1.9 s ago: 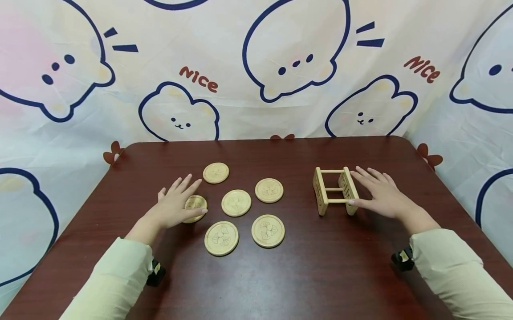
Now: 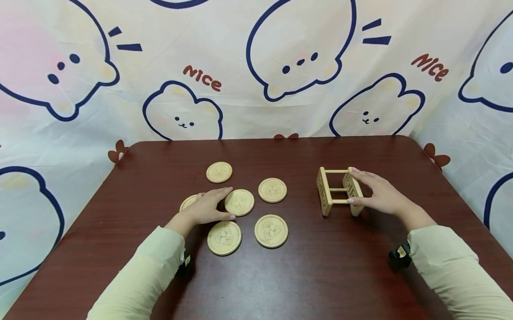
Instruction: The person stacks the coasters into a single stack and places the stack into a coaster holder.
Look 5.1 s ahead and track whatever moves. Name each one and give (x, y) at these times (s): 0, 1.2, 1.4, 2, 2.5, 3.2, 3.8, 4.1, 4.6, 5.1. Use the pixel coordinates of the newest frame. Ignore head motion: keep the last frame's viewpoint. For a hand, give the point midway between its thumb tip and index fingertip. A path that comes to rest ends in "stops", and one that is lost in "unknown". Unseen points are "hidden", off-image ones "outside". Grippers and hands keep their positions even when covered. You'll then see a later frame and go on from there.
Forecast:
left hand: (229, 202) (231, 202) (231, 202) (230, 199) (230, 196) (230, 193) (225, 191) (218, 190) (204, 193) (195, 200)

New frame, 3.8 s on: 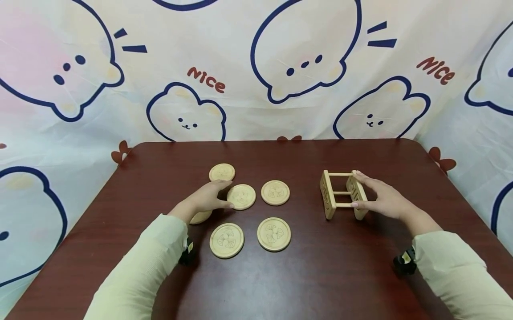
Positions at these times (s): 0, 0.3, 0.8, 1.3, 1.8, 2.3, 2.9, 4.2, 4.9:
round wooden coaster: (199, 213) (199, 213) (199, 213) (199, 213) (199, 213) (198, 210) (198, 211) (209, 204) (223, 200)
left hand: (228, 193) (221, 192) (207, 194) (198, 201) (195, 206) (194, 209) (193, 211) (205, 203) (218, 199)

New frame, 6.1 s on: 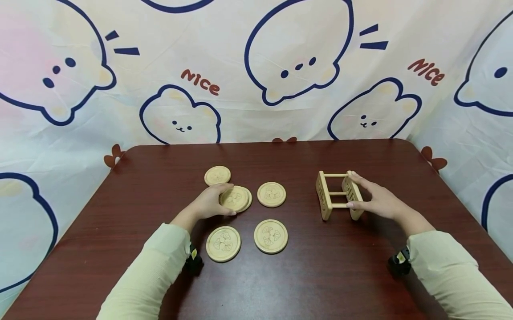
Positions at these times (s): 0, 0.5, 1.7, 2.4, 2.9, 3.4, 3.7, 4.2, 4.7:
left hand: (229, 198) (232, 197) (231, 194) (243, 189) (259, 188) (266, 188) (269, 190) stops

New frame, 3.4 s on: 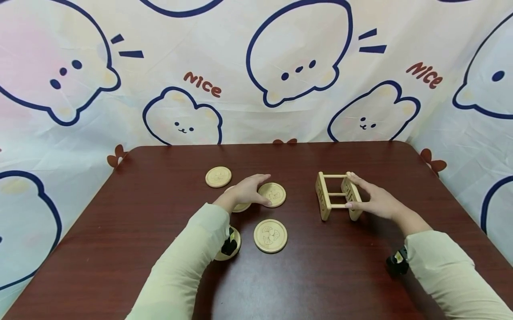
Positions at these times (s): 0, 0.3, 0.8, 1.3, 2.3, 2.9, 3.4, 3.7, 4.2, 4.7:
round wooden coaster: (272, 195) (272, 195) (273, 195) (273, 195) (271, 190) (256, 192) (245, 193) (241, 195) (238, 194) (237, 195)
left hand: (266, 188) (269, 190) (270, 193) (270, 193) (268, 189) (254, 191) (242, 192) (238, 194) stops

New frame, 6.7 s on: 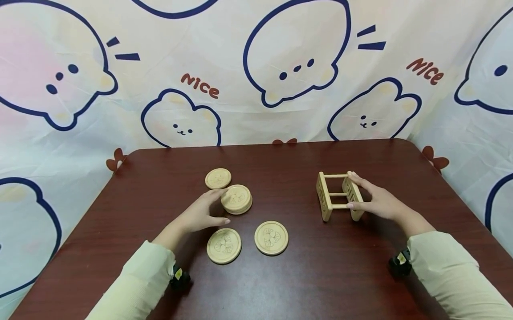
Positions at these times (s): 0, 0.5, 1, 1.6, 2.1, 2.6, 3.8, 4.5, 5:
round wooden coaster: (224, 245) (224, 245) (224, 245) (224, 245) (225, 245) (225, 245) (229, 221) (232, 199) (232, 194)
left hand: (224, 205) (220, 218) (221, 235) (221, 243) (219, 245) (220, 245) (223, 222) (226, 201) (227, 195)

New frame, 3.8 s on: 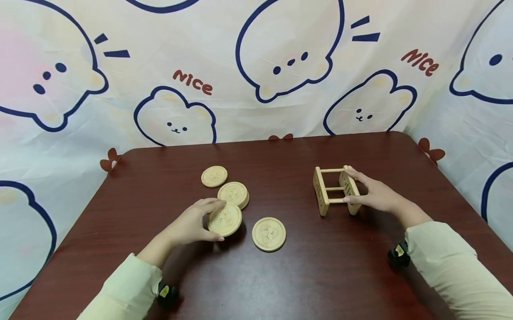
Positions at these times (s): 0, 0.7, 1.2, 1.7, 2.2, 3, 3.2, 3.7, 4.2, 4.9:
round wooden coaster: (225, 220) (227, 197) (227, 192) (229, 191) stops
left hand: (220, 220) (222, 199) (222, 193) (224, 191) (226, 192) (227, 192) (226, 190) (229, 192) (242, 202) (251, 220)

